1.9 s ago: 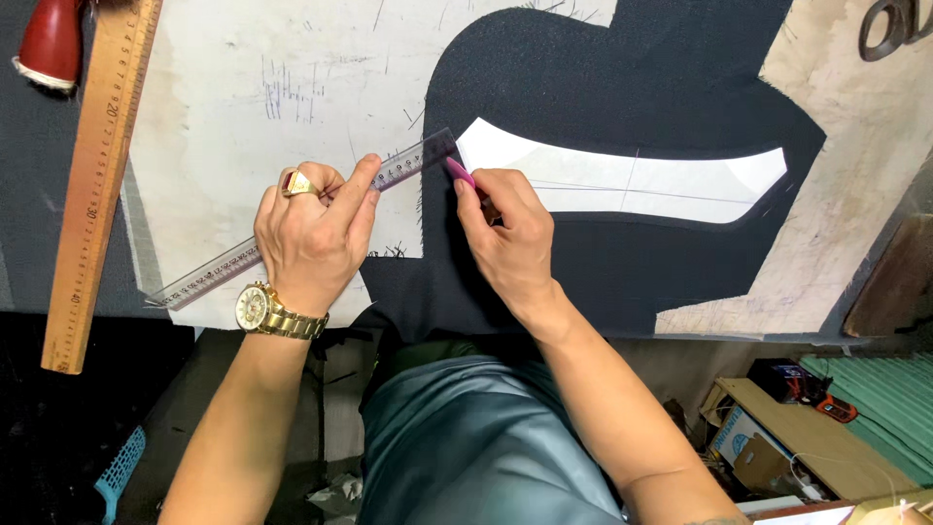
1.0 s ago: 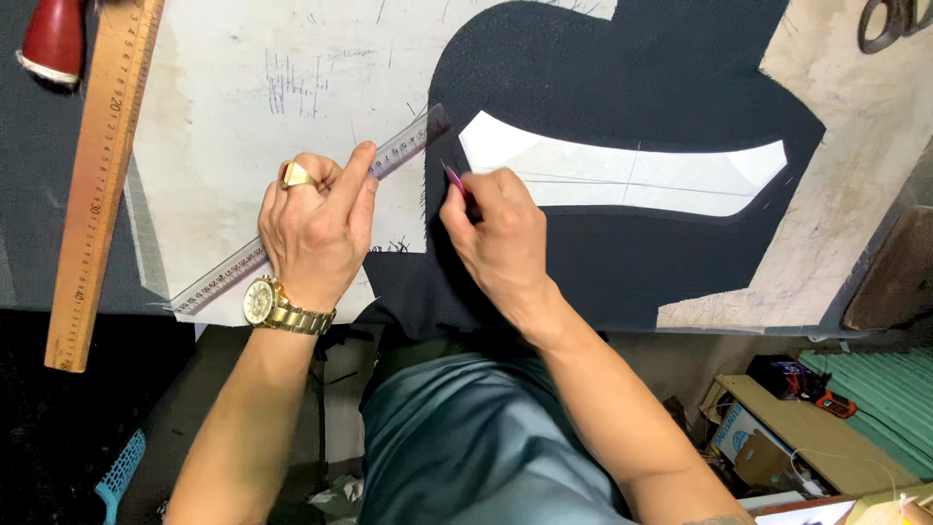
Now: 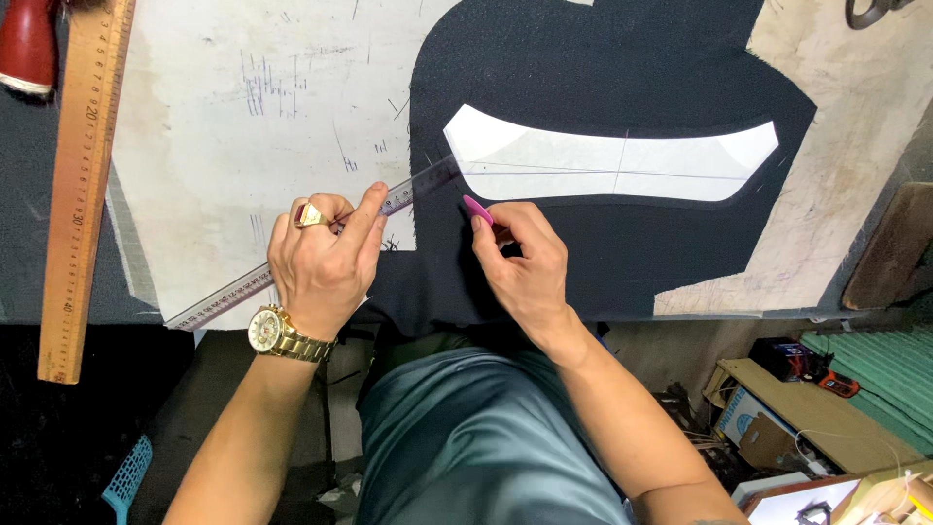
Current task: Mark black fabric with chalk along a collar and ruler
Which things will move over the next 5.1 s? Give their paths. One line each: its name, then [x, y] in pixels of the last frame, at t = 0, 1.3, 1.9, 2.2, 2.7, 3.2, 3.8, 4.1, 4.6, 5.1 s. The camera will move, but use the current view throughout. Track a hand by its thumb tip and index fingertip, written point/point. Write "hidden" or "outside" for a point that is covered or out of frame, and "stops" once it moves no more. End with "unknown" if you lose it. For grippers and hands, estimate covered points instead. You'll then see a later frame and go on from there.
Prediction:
clear plastic ruler: [313, 246] [308, 246] [425, 214] [433, 207] [429, 197] stops
pink triangular tailor's chalk: [478, 210] [456, 205] [524, 219] [523, 202] [524, 177] [507, 157] [480, 148] [464, 144] [418, 109] [465, 231]
left hand: [377, 212]/[381, 187] [360, 204]/[362, 177] [448, 215]/[408, 161] [460, 227]/[422, 164] [458, 220]/[419, 155] stops
right hand: [478, 217]/[479, 219] [456, 207]/[459, 212] [523, 225]/[525, 232] [524, 207]/[522, 211] [526, 182]/[527, 172] [511, 159]/[511, 152] [485, 153]/[488, 143] [473, 144]/[472, 132] [419, 112]/[421, 117] [472, 243]/[473, 238]

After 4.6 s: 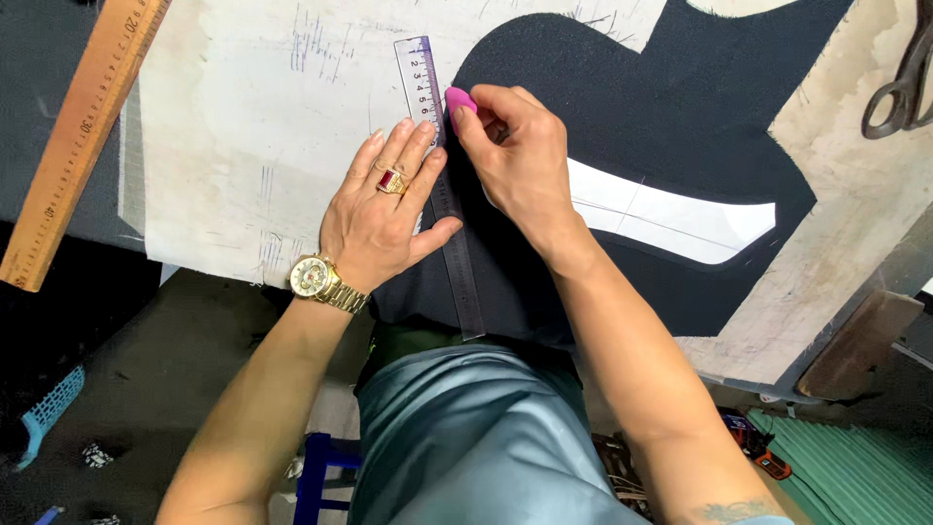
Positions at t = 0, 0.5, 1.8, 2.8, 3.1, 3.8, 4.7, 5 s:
clear plastic ruler: [443, 187] [444, 191] [750, 238] [786, 246] [787, 245] [789, 245] [721, 307] [715, 307]
pink triangular tailor's chalk: [459, 104] [473, 232] [808, 362] [811, 294] [814, 277] [839, 232] [804, 347] [865, 348]
left hand: [459, 211]/[442, 151] [465, 215]/[446, 147] [667, 328]/[628, 316] [733, 305]/[787, 259] [735, 303]/[787, 258] [742, 304]/[782, 256] [695, 345]/[681, 326] [692, 342]/[683, 322]
right hand: [460, 107]/[460, 113] [477, 245]/[479, 241] [815, 364]/[798, 364] [815, 296]/[810, 292] [818, 282]/[814, 276] [839, 232]/[832, 235] [809, 356]/[801, 354] [871, 352]/[852, 352]

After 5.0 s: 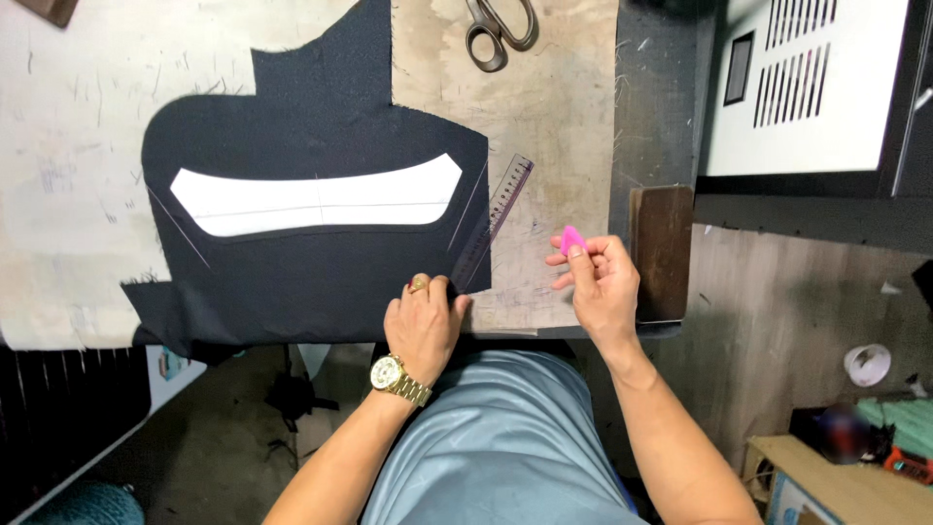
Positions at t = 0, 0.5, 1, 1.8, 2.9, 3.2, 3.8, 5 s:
clear plastic ruler: [471, 260] [476, 316] [465, 319] [212, 263] [217, 261] [219, 260] [220, 255] [411, 219]
pink triangular tailor's chalk: [573, 242] [518, 233] [466, 242] [518, 116] [516, 115] [516, 115] [521, 111] [506, 142]
left hand: [466, 299]/[443, 282] [481, 320]/[476, 318] [474, 319]/[473, 296] [190, 246]/[191, 251] [202, 245]/[201, 252] [204, 245]/[202, 253] [199, 241]/[201, 246] [425, 205]/[438, 178]
right hand: [573, 243]/[571, 252] [515, 237]/[519, 237] [462, 246]/[464, 246] [521, 120]/[528, 108] [514, 119]/[532, 108] [517, 120]/[532, 108] [523, 118]/[532, 102] [510, 151]/[515, 140]

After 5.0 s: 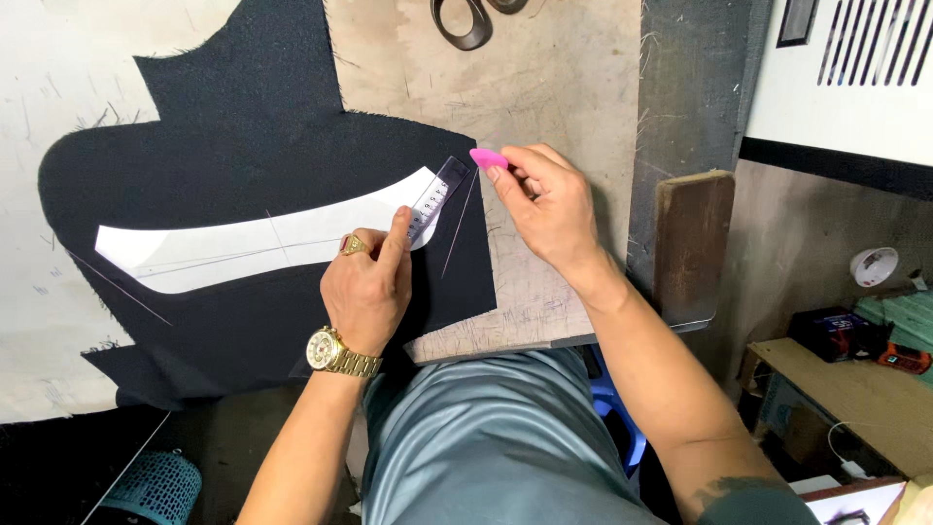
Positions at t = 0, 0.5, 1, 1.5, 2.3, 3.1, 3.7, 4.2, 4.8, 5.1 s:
clear plastic ruler: [383, 265] [385, 263] [381, 265] [380, 267] [412, 329] [326, 376] stops
pink triangular tailor's chalk: [488, 159] [493, 150] [487, 156] [488, 152] [508, 146] [560, 171] stops
left hand: [398, 242]/[409, 211] [401, 238]/[412, 203] [400, 241]/[409, 207] [399, 242]/[408, 206] [439, 325]/[448, 301] [249, 331]/[243, 315] [270, 296]/[258, 264] stops
right hand: [494, 169]/[499, 152] [501, 161]/[506, 143] [497, 165]/[497, 153] [500, 163]/[500, 147] [512, 155]/[524, 131] [477, 231]/[492, 214] [408, 236]/[483, 203] stops

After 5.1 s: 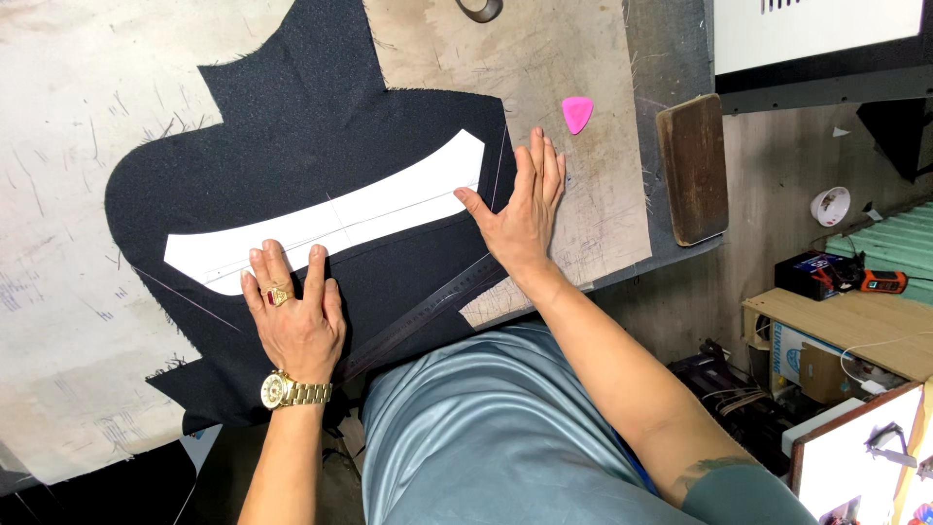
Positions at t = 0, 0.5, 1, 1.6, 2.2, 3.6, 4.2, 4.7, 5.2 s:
clear plastic ruler: [414, 321] [414, 321] [414, 321] [421, 316] [395, 193] [376, 89] [373, 126] [377, 125] [407, 132]
pink triangular tailor's chalk: [577, 114] [577, 114] [577, 114] [577, 114] [574, 126] [516, 137] [509, 179] [507, 166] [517, 187]
left hand: [329, 277]/[319, 243] [329, 276]/[320, 242] [328, 275]/[320, 242] [450, 309]/[427, 301] [378, 194]/[400, 170] [408, 127]/[437, 102] [404, 162]/[431, 141] [404, 156]/[431, 137] [401, 136]/[430, 112]
right hand: [457, 191]/[516, 147] [457, 190]/[516, 145] [457, 189]/[516, 145] [543, 146]/[567, 123] [561, 137]/[573, 126] [518, 140]/[521, 135] [514, 185]/[518, 179] [511, 171]/[515, 167] [514, 194]/[519, 191]

